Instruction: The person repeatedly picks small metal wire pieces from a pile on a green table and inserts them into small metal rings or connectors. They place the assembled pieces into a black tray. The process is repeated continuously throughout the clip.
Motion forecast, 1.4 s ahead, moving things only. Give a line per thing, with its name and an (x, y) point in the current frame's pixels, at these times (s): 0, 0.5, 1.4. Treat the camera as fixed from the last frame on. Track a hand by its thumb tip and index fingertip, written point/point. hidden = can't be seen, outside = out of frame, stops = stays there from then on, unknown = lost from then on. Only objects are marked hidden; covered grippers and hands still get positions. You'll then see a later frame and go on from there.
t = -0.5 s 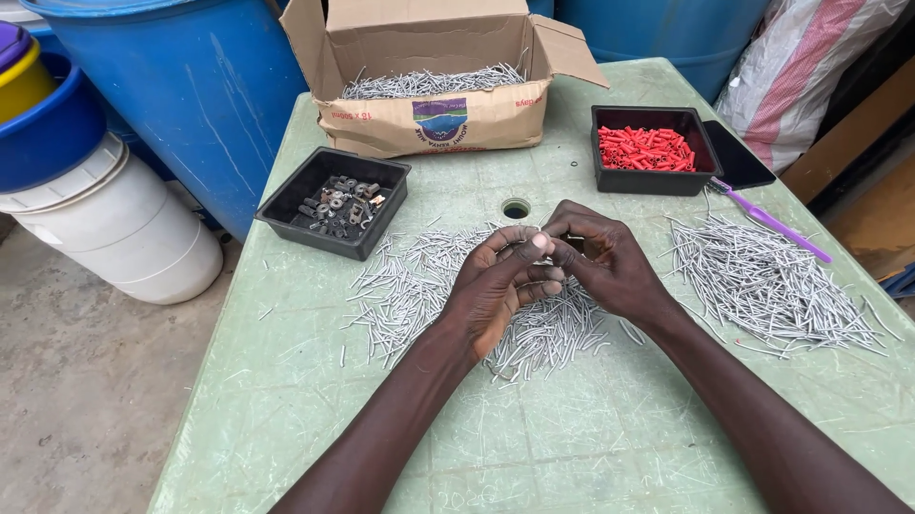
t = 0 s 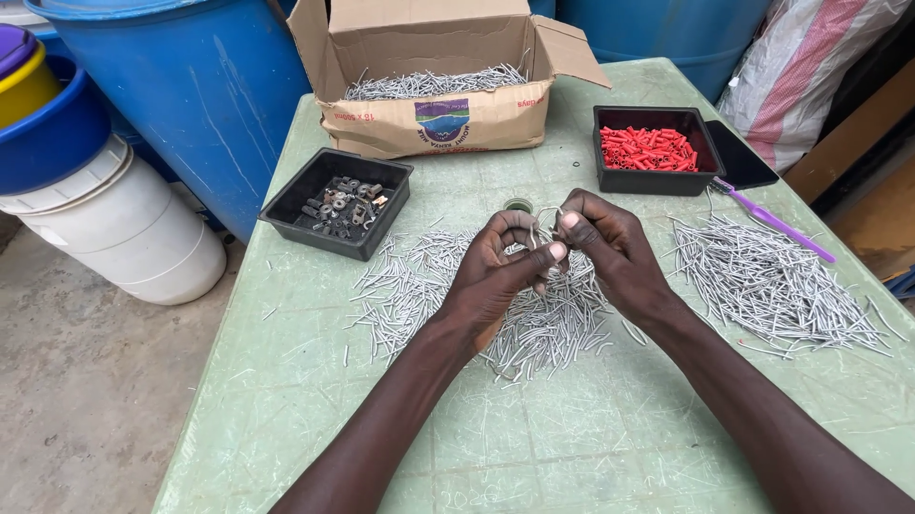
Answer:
bent grey wire piece: (543, 211) (542, 213) (522, 208)
left hand: (561, 247)/(538, 226) (523, 241)/(533, 240) (505, 235)/(512, 234)
right hand: (566, 213)/(558, 238) (573, 217)/(566, 227) (552, 229)/(535, 225)

